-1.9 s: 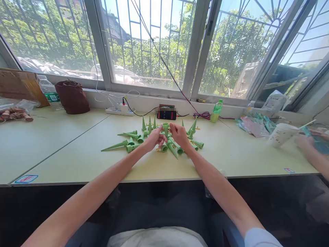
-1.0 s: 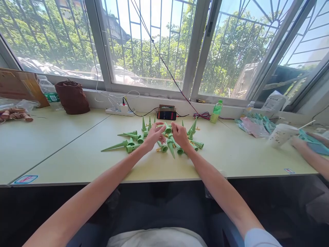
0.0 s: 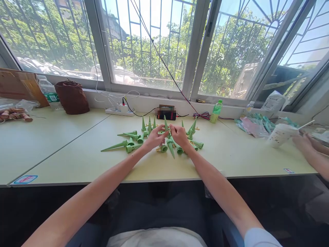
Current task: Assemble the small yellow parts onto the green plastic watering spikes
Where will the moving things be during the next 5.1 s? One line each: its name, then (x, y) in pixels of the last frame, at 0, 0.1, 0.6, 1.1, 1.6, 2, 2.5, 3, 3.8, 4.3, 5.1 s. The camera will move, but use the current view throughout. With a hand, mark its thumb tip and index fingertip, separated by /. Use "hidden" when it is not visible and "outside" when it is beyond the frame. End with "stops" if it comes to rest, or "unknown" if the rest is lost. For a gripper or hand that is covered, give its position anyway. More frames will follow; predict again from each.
left hand: (171, 132)/(169, 130) (171, 130)/(168, 131) (165, 124)/(166, 134) (165, 124)/(166, 134) stops
right hand: (170, 124)/(173, 134) (170, 124)/(173, 134) (168, 125)/(171, 135) (167, 127)/(170, 136) (166, 128)/(170, 136) stops

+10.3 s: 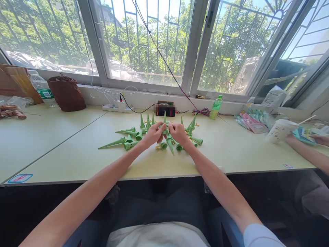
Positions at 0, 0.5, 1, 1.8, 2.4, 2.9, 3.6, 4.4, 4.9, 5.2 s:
left hand: (168, 125)/(166, 130) (168, 126)/(164, 130) (169, 126)/(166, 131) (169, 128)/(164, 131) (169, 129)/(164, 132) (169, 129)/(165, 134) (170, 129)/(165, 133) (169, 128)/(166, 133) (169, 129)/(165, 133) (170, 131)/(164, 134)

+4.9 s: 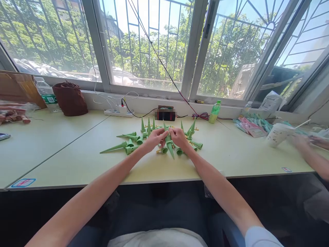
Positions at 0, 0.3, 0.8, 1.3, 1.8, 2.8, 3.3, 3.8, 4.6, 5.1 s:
left hand: (170, 133)/(165, 137) (171, 135)/(165, 138) (171, 135)/(165, 138) (171, 135)/(165, 137) (171, 135)/(165, 137) (168, 131)/(167, 134) (167, 132)/(167, 137) (168, 132)/(166, 137) (167, 130)/(166, 134) (165, 127)/(161, 130)
right hand: (169, 128)/(174, 136) (168, 130)/(174, 137) (168, 130)/(174, 137) (168, 129)/(174, 137) (168, 130)/(174, 137) (166, 130)/(173, 137) (163, 134)/(170, 138) (162, 134)/(170, 138) (162, 131)/(170, 138) (165, 129)/(168, 132)

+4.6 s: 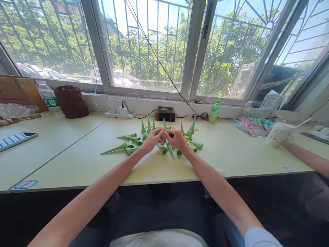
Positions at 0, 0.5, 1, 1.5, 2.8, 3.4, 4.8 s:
green plastic watering spike: (165, 128) (163, 130) (164, 131) (163, 130) (157, 129) (161, 131) (160, 132)
small yellow plastic part: hidden hidden hidden hidden (163, 141) (172, 128) (170, 129)
left hand: (167, 130)/(166, 135) (166, 128)/(161, 131) (166, 129)/(162, 133) (167, 131)/(163, 133) (160, 127)/(158, 130) (164, 131)/(161, 133) (166, 131)/(162, 133)
right hand: (162, 132)/(171, 139) (165, 130)/(168, 133) (163, 136)/(166, 131) (163, 135)/(168, 136) (163, 143)/(163, 143) (172, 129)/(169, 127) (169, 129)/(168, 130)

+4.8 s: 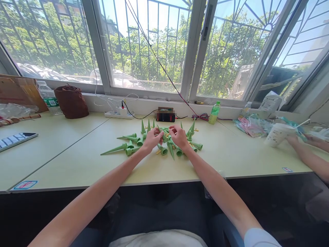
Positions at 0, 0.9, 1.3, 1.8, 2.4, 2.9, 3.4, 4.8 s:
small yellow plastic part: (170, 130) (166, 134) (165, 135) (165, 135) (166, 135) (165, 134) stops
right hand: (169, 129)/(168, 130) (165, 132)/(167, 137) (165, 135)/(165, 136) (165, 134)/(165, 136) (165, 132)/(167, 138) (165, 132)/(168, 139) (163, 132)/(169, 140) (164, 132)/(167, 137)

